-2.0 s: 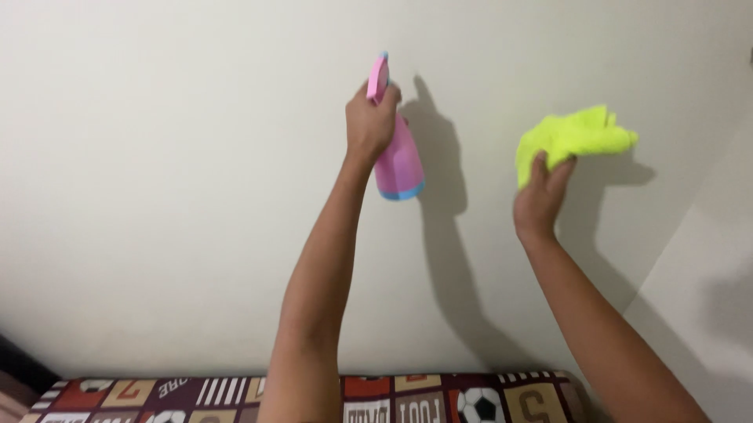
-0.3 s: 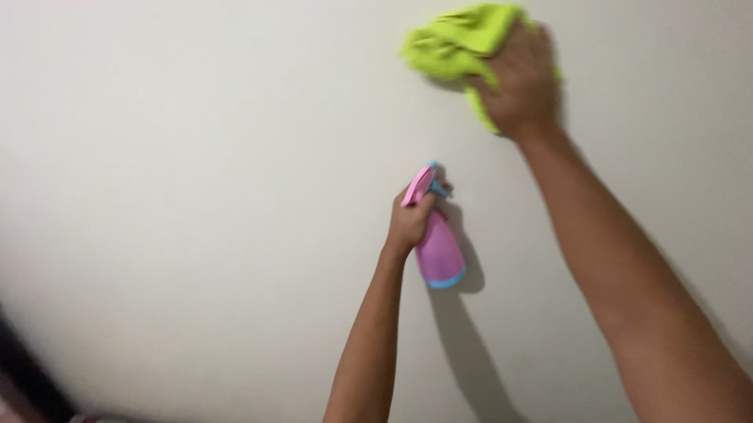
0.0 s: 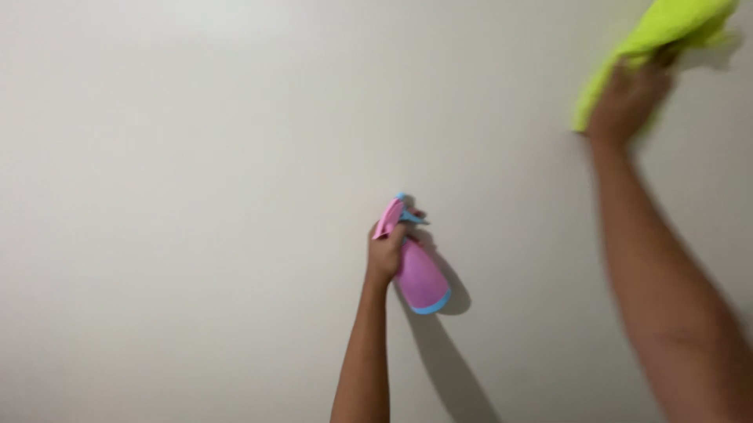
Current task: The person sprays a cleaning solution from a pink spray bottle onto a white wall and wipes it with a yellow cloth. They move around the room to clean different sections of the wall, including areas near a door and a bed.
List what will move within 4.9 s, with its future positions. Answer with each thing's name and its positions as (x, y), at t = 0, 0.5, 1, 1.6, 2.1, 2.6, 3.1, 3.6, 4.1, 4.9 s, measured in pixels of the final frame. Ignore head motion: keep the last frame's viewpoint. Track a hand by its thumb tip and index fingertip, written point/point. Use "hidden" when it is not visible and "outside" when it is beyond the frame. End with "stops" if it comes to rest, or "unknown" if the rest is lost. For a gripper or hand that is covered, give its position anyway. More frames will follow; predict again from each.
pink spray bottle: (415, 261) (441, 253) (449, 253) (425, 251) (432, 272) (402, 341) (406, 329) (419, 322) outside outside
yellow cloth: (653, 41) (539, 20) (605, 53) (703, 77) (701, 113) (391, 146) (492, 173) (630, 154) (461, 235) (503, 199)
left hand: (402, 227)/(413, 214) (432, 215)/(443, 205) (438, 217)/(452, 203) (413, 219)/(425, 207) (427, 233)/(434, 227) (393, 309)/(398, 296) (399, 296)/(405, 278) (421, 265)/(428, 281) (406, 377)/(412, 382) (414, 383)/(420, 386)
right hand: (605, 60)/(640, 42) (542, 62)/(563, 22) (556, 84)/(594, 48) (644, 103)/(671, 91) (642, 136)/(686, 119) (385, 189)/(398, 164) (484, 202)/(496, 183) (593, 169)/(629, 151) (437, 257)/(461, 232) (508, 214)/(494, 191)

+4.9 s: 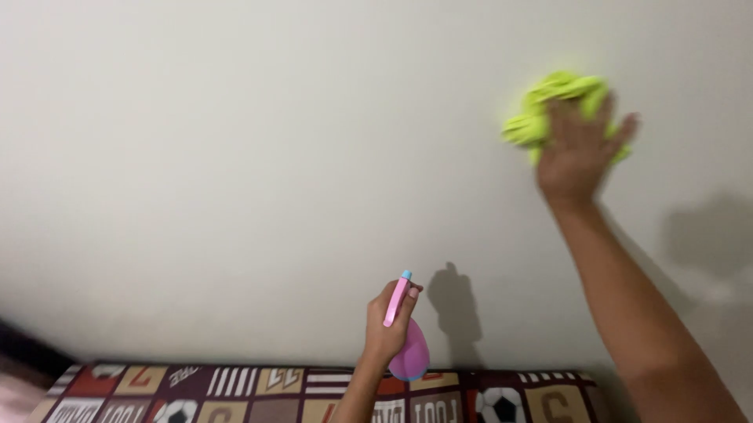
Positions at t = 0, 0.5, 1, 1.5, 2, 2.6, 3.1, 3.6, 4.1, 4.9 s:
pink spray bottle: (407, 336) (468, 289) (397, 316) (377, 379) (465, 329) (414, 332) (372, 368) (401, 355) (486, 318) outside
yellow cloth: (560, 110) (751, 123) (644, 163) (414, 212) outside (656, 212) (377, 258) (596, 257) (700, 249) (414, 301)
left hand: (413, 289)/(416, 290) (481, 238)/(486, 241) (403, 261)/(404, 264) (382, 324)/(384, 327) (481, 286)/(484, 286) (422, 282)/(424, 285) (365, 326)/(370, 320) (402, 316)/(409, 311) (500, 274)/(502, 273) (397, 395)/(395, 395)
right hand: (558, 130)/(553, 98) (730, 138)/outside (626, 171)/(667, 169) (419, 222)/(401, 214) outside (620, 209)/(655, 211) (376, 275)/(363, 265) (558, 267)/(596, 244) (673, 243)/(682, 248) (422, 313)/(411, 302)

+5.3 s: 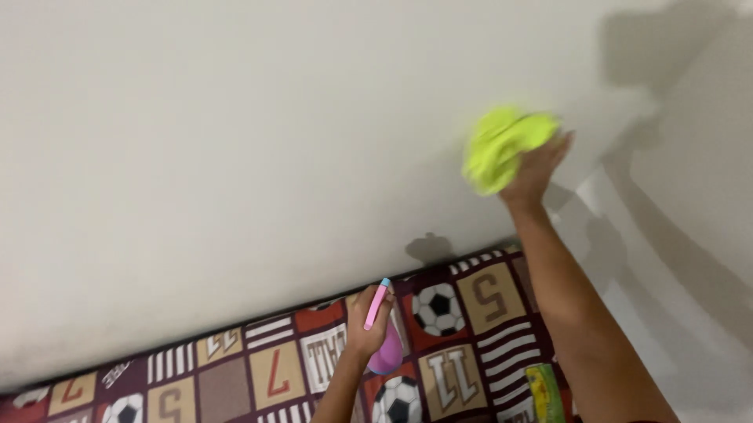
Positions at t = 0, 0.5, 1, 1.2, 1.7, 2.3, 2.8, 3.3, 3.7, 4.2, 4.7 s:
pink spray bottle: (384, 335) (422, 227) (398, 314) (404, 367) (382, 338) (408, 276) (386, 370) (389, 357) (437, 293) (392, 315) (361, 384)
yellow cloth: (504, 146) (573, 122) (530, 140) (337, 194) (457, 214) (627, 155) (441, 221) (471, 214) (590, 146) (520, 206) (369, 251)
left hand: (388, 299)/(388, 298) (436, 183)/(436, 185) (385, 270)/(387, 275) (386, 322)/(390, 331) (371, 297)/(370, 304) (410, 218)/(415, 234) (383, 318)/(384, 334) (384, 311)/(382, 325) (449, 248)/(445, 255) (399, 267)/(391, 278) (344, 346)/(349, 357)
right hand: (502, 146)/(524, 124) (549, 121)/(559, 123) (485, 149)/(516, 141) (348, 213)/(346, 187) (473, 218)/(474, 220) (606, 155)/(601, 152) (420, 210)/(422, 221) (488, 200)/(468, 188) (633, 141)/(604, 130) (524, 190)/(505, 188) (390, 239)/(369, 247)

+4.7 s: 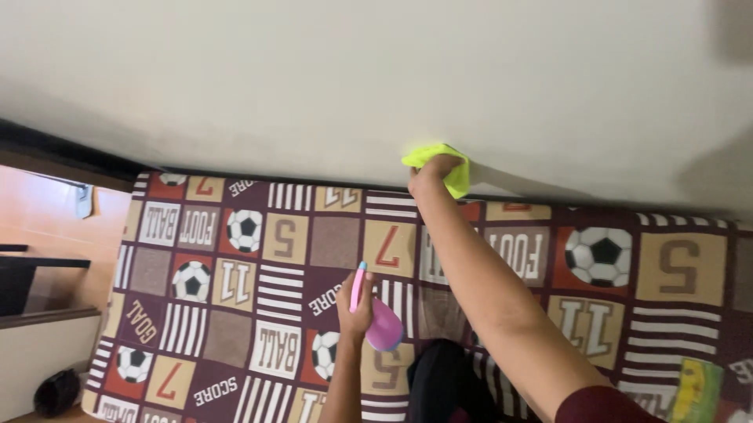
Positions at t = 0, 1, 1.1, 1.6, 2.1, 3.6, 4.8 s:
pink spray bottle: (376, 315) (361, 332) (360, 335) (435, 296) outside outside hidden
yellow cloth: (441, 165) (475, 204) (536, 206) (678, 343) (446, 336) outside hidden
left hand: (369, 274)/(374, 283) (361, 294)/(364, 300) (363, 297)/(363, 302) (449, 281)/(443, 266) outside outside unknown
right hand: (469, 157)/(444, 159) (493, 212)/(468, 202) (550, 224)/(527, 206) (728, 354)/(703, 318) (455, 331)/(446, 326) outside unknown

